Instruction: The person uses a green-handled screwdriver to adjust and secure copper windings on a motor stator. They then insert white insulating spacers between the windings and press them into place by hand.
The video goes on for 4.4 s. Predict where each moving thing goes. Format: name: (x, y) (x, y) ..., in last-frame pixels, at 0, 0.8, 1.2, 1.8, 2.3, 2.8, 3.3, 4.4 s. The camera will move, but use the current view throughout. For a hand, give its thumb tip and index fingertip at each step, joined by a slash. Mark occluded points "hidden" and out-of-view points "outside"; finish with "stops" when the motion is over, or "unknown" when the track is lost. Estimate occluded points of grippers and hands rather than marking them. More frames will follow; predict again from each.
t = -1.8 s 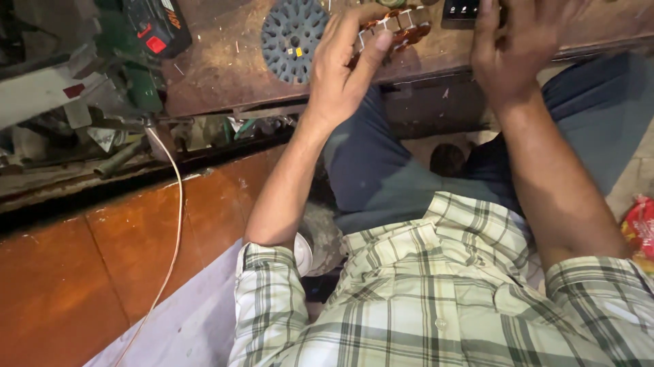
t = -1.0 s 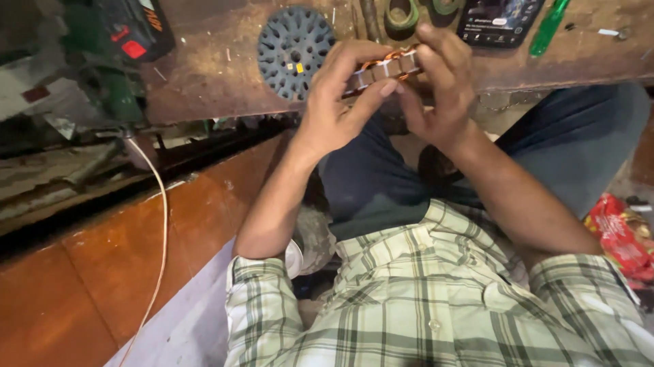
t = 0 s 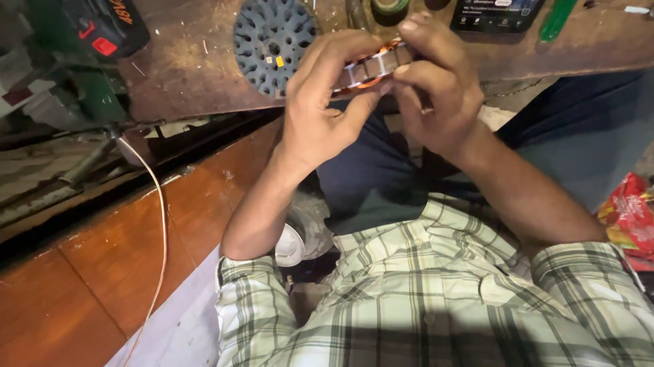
motor stator with copper windings: (374, 67) (389, 61) (372, 73) (372, 74) (379, 72) (376, 74) (380, 74) (375, 70)
right hand: (395, 73)/(409, 69) (403, 73)/(404, 69) (397, 78)/(388, 75) (392, 77)/(400, 77) (395, 78)/(394, 81) (399, 74)/(398, 77) (400, 72)/(404, 78) (397, 74)/(433, 43)

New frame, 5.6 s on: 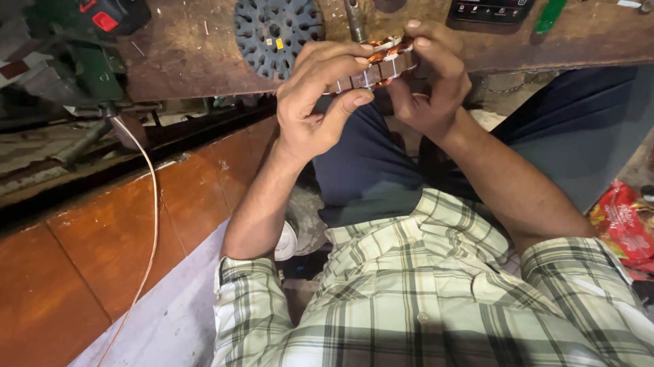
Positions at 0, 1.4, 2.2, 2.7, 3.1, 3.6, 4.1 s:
motor stator with copper windings: (376, 69) (384, 63) (375, 63) (373, 68) (368, 66) (368, 72) (363, 73)
left hand: (373, 97)/(361, 64) (373, 81)/(362, 54) (380, 87)/(362, 47) (375, 85)/(362, 55) (371, 79)/(362, 55) (374, 82)/(362, 56) (372, 87)/(313, 47)
right hand: (392, 62)/(423, 42) (389, 61)/(426, 44) (392, 60)/(426, 40) (383, 90)/(408, 31) (374, 81)/(396, 24) (369, 82)/(383, 35) (386, 86)/(400, 38)

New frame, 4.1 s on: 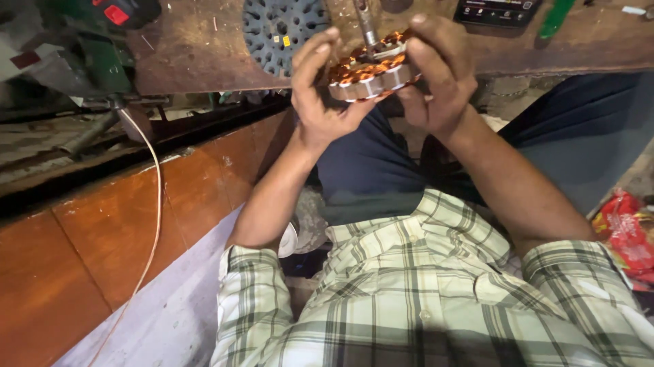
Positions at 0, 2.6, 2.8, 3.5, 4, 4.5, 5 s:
motor stator with copper windings: (373, 74) (381, 55) (372, 40) (368, 66) (371, 64) (368, 65) (381, 59)
right hand: (395, 87)/(411, 40) (393, 49)/(430, 15) (383, 54)/(421, 14) (385, 70)/(417, 40) (393, 70)/(418, 45) (392, 69)/(419, 44) (395, 64)/(421, 35)

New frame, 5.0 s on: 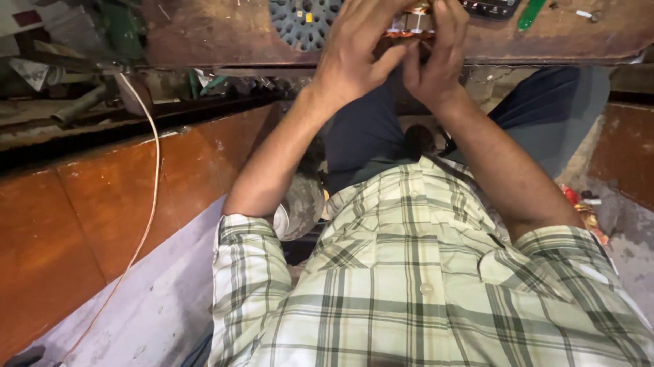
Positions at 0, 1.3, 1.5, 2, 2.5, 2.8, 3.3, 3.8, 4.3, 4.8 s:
motor stator with copper windings: (409, 21) (399, 32) (399, 33) (404, 18) (381, 17) (392, 16) (393, 15) (390, 17) stops
left hand: (406, 46)/outside (399, 46)/(405, 16) (399, 48)/(402, 18) (398, 42)/outside (378, 32)/outside (389, 31)/outside (396, 29)/outside (395, 32)/outside (395, 32)/outside (395, 33)/outside
right hand: (412, 36)/(441, 4) (410, 39)/(426, 1) (411, 41)/(426, 1) (412, 35)/outside (410, 34)/outside (417, 35)/outside (419, 35)/outside (416, 35)/outside stops

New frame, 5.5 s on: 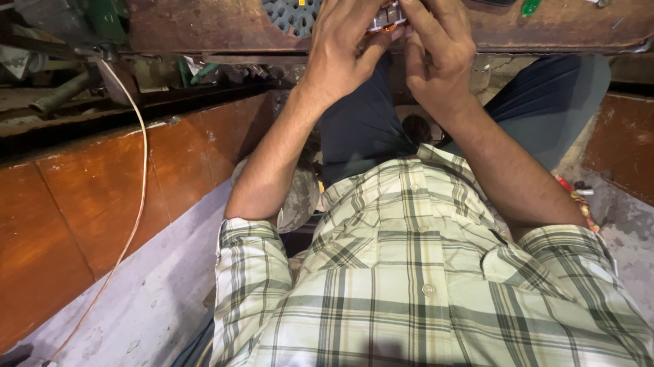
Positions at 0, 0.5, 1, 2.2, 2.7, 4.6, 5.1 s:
left hand: (394, 31)/outside (390, 31)/outside (388, 33)/outside (390, 36)/outside (393, 27)/(384, 2) (384, 33)/(381, 9) (383, 24)/(375, 6)
right hand: (416, 31)/outside (414, 36)/outside (412, 35)/outside (414, 35)/outside (414, 36)/outside (400, 21)/(408, 4) unknown

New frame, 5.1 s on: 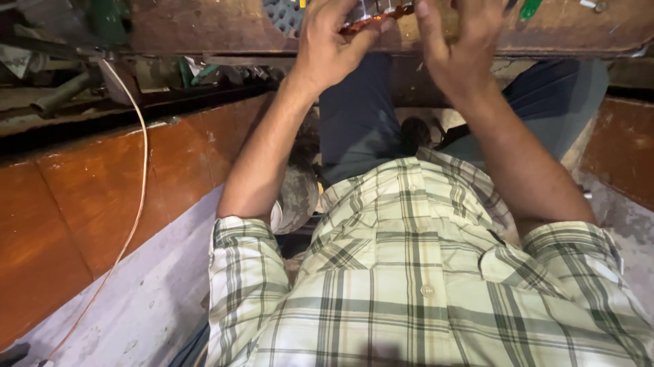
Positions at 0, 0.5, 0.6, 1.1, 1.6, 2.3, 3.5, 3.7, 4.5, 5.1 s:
motor stator with copper windings: (380, 11) (377, 15) (371, 15) (381, 12) (376, 6) (379, 16) (390, 20) (390, 21) (386, 8) (379, 7)
left hand: (380, 23)/(372, 5) (371, 33)/outside (370, 32)/outside (378, 29)/outside (374, 24)/outside (375, 32)/outside (387, 35)/(387, 1) (391, 36)/(389, 3) (383, 31)/outside (380, 26)/outside

